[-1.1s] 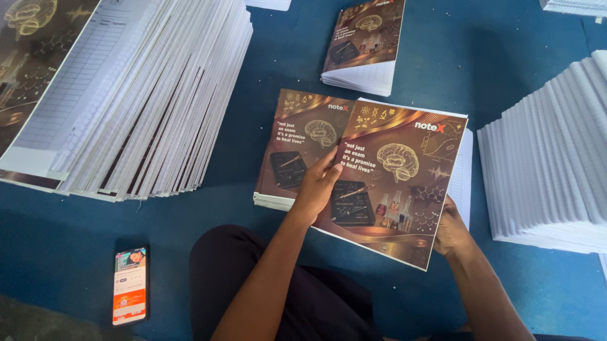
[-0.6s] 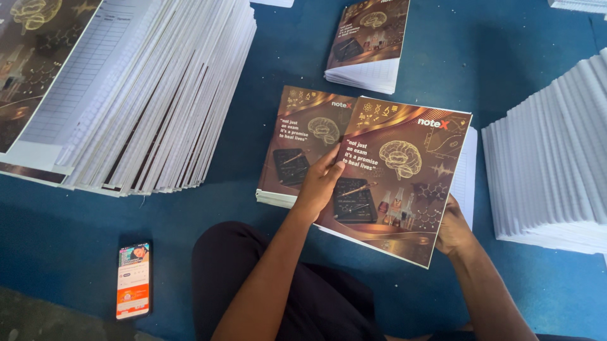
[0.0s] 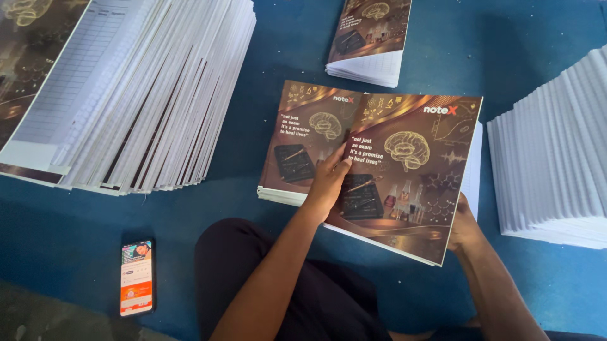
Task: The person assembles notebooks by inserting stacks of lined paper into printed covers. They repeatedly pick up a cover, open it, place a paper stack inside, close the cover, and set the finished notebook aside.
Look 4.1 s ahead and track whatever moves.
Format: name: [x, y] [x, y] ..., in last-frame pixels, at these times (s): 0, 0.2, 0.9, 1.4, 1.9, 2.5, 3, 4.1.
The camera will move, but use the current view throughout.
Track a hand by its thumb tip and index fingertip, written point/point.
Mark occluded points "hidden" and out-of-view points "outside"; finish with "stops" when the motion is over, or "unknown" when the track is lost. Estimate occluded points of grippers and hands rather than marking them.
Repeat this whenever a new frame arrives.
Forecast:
brown noteX notebook with lined pages: [403, 176] [406, 169] [412, 172] [404, 171] [390, 143] [371, 123] [382, 23] [378, 15]
left hand: [349, 160]/[353, 141] [350, 167]/[355, 145] [359, 169]/[367, 159] [363, 170]/[366, 157] [348, 152]/[351, 137] [331, 128]/[336, 120] [309, 106]/[327, 115] [314, 98]/[331, 108]
right hand: [427, 202]/[427, 190] [430, 203]/[430, 188] [442, 194]/[441, 183] [438, 195]/[434, 182] [452, 174]/[434, 168] [404, 171]/[400, 158] [411, 69]/[409, 62] [399, 37]/[400, 35]

